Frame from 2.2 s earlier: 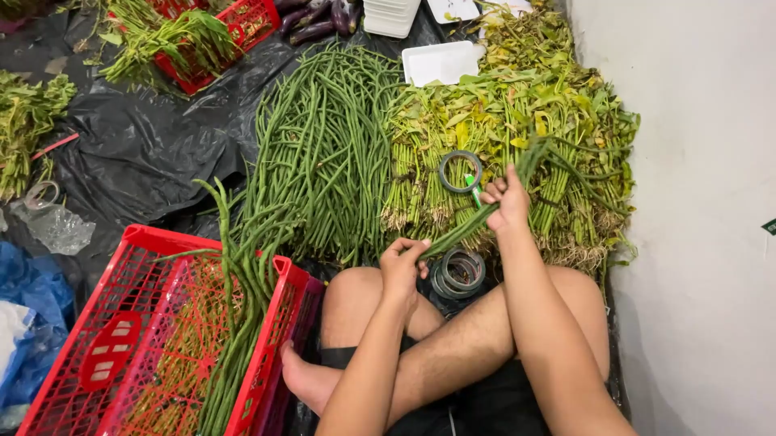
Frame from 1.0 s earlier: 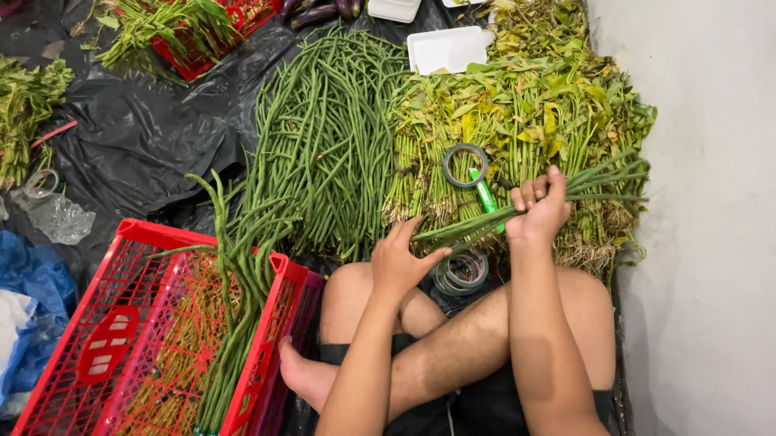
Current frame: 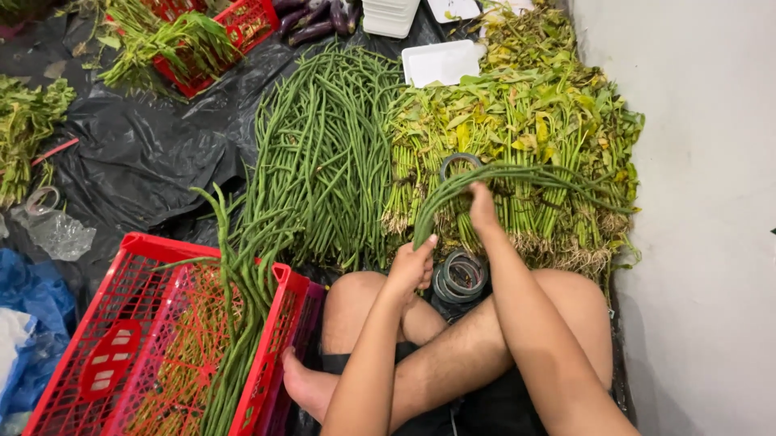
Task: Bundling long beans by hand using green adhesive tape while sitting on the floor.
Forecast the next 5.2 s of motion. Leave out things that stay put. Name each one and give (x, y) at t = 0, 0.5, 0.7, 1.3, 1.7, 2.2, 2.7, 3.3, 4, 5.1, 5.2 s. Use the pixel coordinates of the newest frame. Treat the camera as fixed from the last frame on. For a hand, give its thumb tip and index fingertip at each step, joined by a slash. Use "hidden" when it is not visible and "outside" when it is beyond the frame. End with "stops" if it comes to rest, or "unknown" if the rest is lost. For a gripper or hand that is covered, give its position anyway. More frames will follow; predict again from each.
bunch of long beans: (491, 173) (495, 179) (497, 177) (494, 184) (493, 182) (494, 185) (495, 186) (485, 192) stops
green adhesive tape roll: (461, 170) (457, 202) (444, 216) (433, 226) (435, 226) (428, 228) (441, 234) (434, 233) (414, 231) (428, 234) (428, 236)
left hand: (431, 235)/(426, 257) (423, 230)/(424, 247) (420, 228)/(416, 243) (434, 242)/(427, 235) (439, 248)/(429, 238) (435, 246)/(429, 238) (442, 256)/(433, 247) (409, 234)/(404, 242) (399, 228)/(407, 242) (413, 235)/(422, 248) (412, 236)/(421, 248)
right hand: (466, 180)/(462, 179) (454, 218)/(461, 205) (448, 233)/(447, 218) (442, 227)/(450, 199) (432, 233)/(441, 193) (429, 237)/(431, 228) (434, 224)/(436, 207) (444, 219)/(444, 208) (423, 236)/(429, 214) (439, 226)/(451, 215) (438, 225)/(454, 212)

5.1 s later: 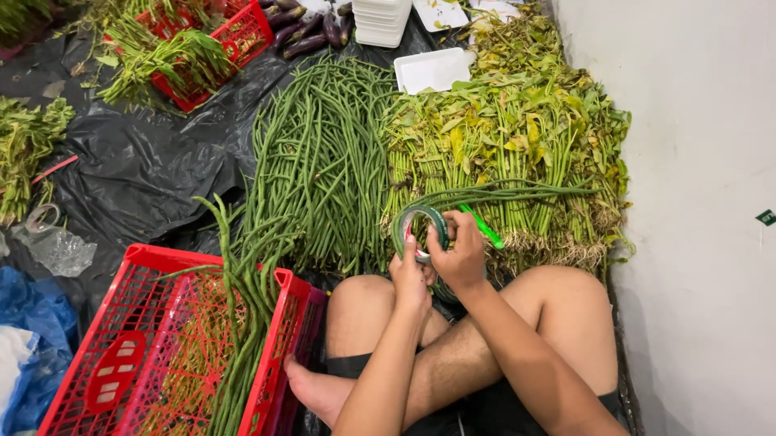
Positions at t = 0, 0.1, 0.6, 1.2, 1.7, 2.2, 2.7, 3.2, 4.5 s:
bunch of long beans: (473, 195) (473, 195) (472, 195) (475, 196) (468, 198) (461, 195) (464, 196) (458, 197) (456, 204)
green adhesive tape roll: (421, 231) (421, 233) (415, 232) (416, 232) (405, 233) (418, 226) (413, 255) (408, 283) (408, 282)
left hand: (408, 237)/(417, 249) (407, 237)/(416, 249) (402, 235)/(413, 248) (402, 236)/(412, 249) (393, 239)/(404, 250) (389, 230)/(399, 249) (405, 248)/(404, 256) (387, 261)/(387, 261) (382, 270)/(384, 253)
right hand: (432, 225)/(444, 213) (431, 225)/(446, 210) (439, 227)/(441, 213) (445, 222)/(440, 220) (440, 225)/(435, 230) (445, 218)/(446, 220) (412, 248)/(414, 250) (399, 263)/(406, 262) (405, 254)/(407, 252)

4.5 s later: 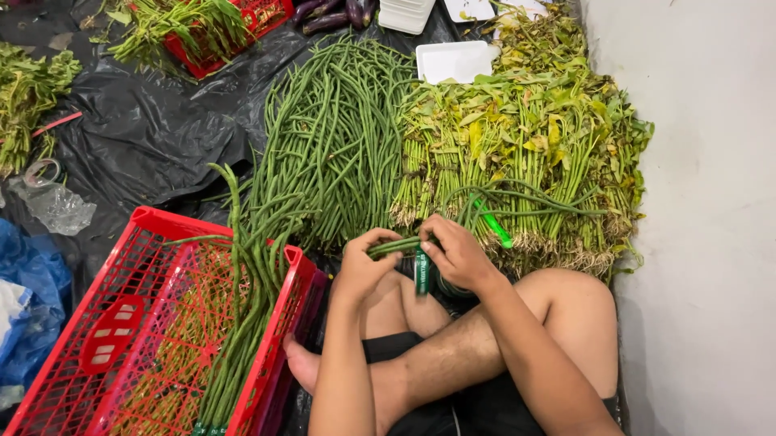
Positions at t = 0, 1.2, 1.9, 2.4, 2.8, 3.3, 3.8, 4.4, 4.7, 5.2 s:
green adhesive tape roll: (422, 271) (419, 268) (430, 272) (422, 280) (416, 281) (426, 287) (431, 287) (416, 270) (416, 269) (418, 260)
left hand: (395, 258)/(399, 241) (388, 230)/(383, 235) (401, 242)/(396, 243) (399, 257)/(398, 248) (394, 253)/(391, 260) (408, 262)/(400, 263) (417, 256)/(414, 264) (392, 229)/(392, 261) (394, 235)/(394, 260) (404, 238)/(397, 265)
right hand: (422, 243)/(424, 242) (423, 240)/(424, 240) (423, 238)/(425, 237) (413, 250)/(415, 248) (411, 247)/(414, 244) (416, 248)/(417, 238) (420, 242)/(419, 236) (415, 257)/(421, 262) (419, 249)/(421, 269) (424, 255)/(430, 258)

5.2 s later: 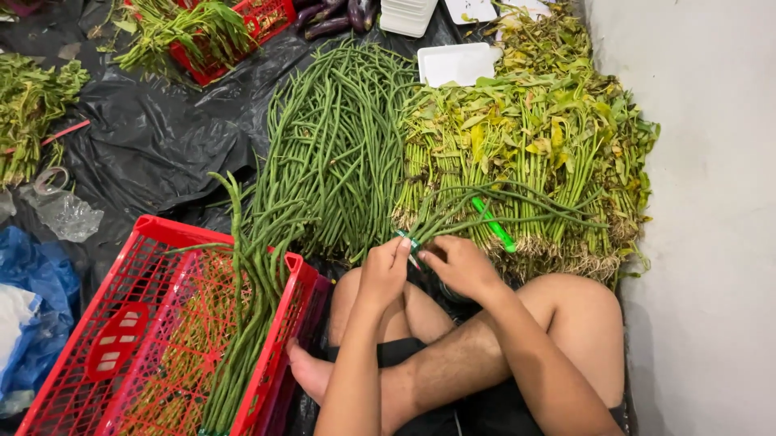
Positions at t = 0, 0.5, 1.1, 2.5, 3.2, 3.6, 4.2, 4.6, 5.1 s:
bunch of long beans: (487, 201) (488, 201) (494, 207) (498, 211) stops
green adhesive tape roll: (420, 263) (435, 279) (439, 283) (448, 282) (437, 247) (426, 242) (423, 260) (423, 266) (450, 292)
left hand: (405, 241)/(399, 268) (426, 262)/(409, 278) (435, 270)/(408, 276) (447, 280)/(431, 270) (461, 279)/(439, 278) (437, 259)/(426, 259) (459, 274)/(441, 276) (465, 284)/(449, 286) (455, 274)/(443, 276)
right hand: (426, 258)/(432, 260) (433, 253)/(417, 237) (430, 246)/(427, 247) (436, 254)/(429, 266) (443, 244)/(432, 243) (434, 238)/(422, 235) (430, 256)/(423, 261) (435, 263)/(427, 268) (435, 264)/(418, 263)

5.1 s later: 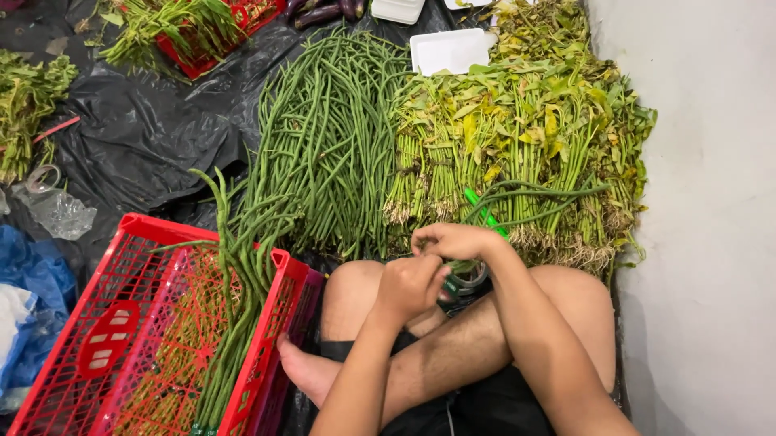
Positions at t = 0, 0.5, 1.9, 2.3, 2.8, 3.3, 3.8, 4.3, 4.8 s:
bunch of long beans: (493, 200) (483, 203) (473, 211) (478, 211) (480, 224) (480, 220) (482, 223) (485, 224) (495, 232)
green adhesive tape roll: (444, 286) (413, 259) (394, 266) (396, 261) (401, 252) (409, 269) (413, 269) (425, 278) (435, 283)
left hand: (447, 269)/(435, 270) (391, 230)/(400, 236) (381, 227)/(389, 241) (387, 231)/(397, 247) (388, 230)/(397, 245) (397, 238)/(407, 240) (399, 242)/(407, 238) (424, 267)/(417, 247) (432, 279)/(430, 264)
right hand: (428, 257)/(412, 257) (423, 246)/(426, 247) (396, 269)/(392, 279) (418, 249)/(419, 230) (430, 247)/(417, 236) (421, 267)/(425, 248) (418, 257)/(430, 251) (432, 264)/(425, 254) (424, 253)/(434, 269)

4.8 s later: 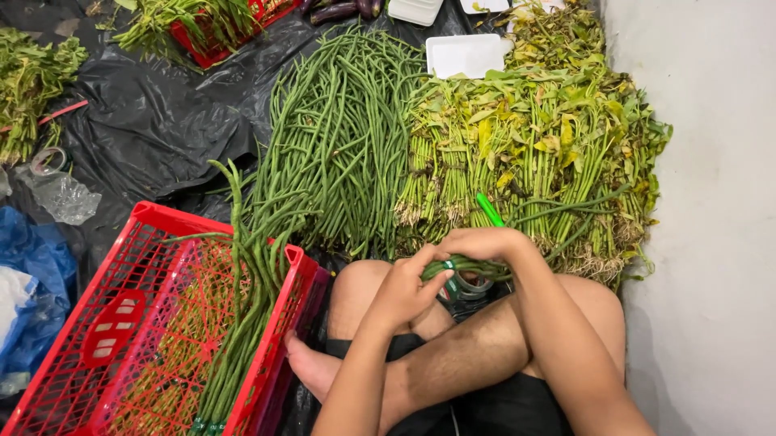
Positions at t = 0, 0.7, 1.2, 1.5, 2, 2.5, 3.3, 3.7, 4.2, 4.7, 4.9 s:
bunch of long beans: (512, 236) (510, 230) (507, 227) (507, 226) (506, 224) (506, 224) (510, 220) (503, 216) (483, 213) stops
green adhesive tape roll: (449, 285) (411, 226) (408, 214) (408, 209) (410, 211) (415, 212) (432, 217) (432, 223) (430, 244) (433, 250) (427, 252)
left hand: (447, 280)/(447, 265) (435, 268)/(434, 257) (435, 265)/(432, 255) (437, 262)/(429, 245) (437, 258)/(424, 255) (428, 254)/(417, 252) (434, 260)/(415, 252) (406, 247)/(394, 236) (387, 244)/(378, 230) (414, 247)/(391, 223) (409, 241)/(391, 224)
right hand: (438, 254)/(446, 271) (421, 232)/(411, 231) (424, 226)/(415, 220) (427, 221)/(419, 216) (422, 230)/(417, 226) (428, 242)/(416, 229) (457, 196)/(459, 236) (466, 217)/(456, 241) (466, 261)/(452, 267) (494, 223)/(479, 217) (501, 199)/(494, 194)

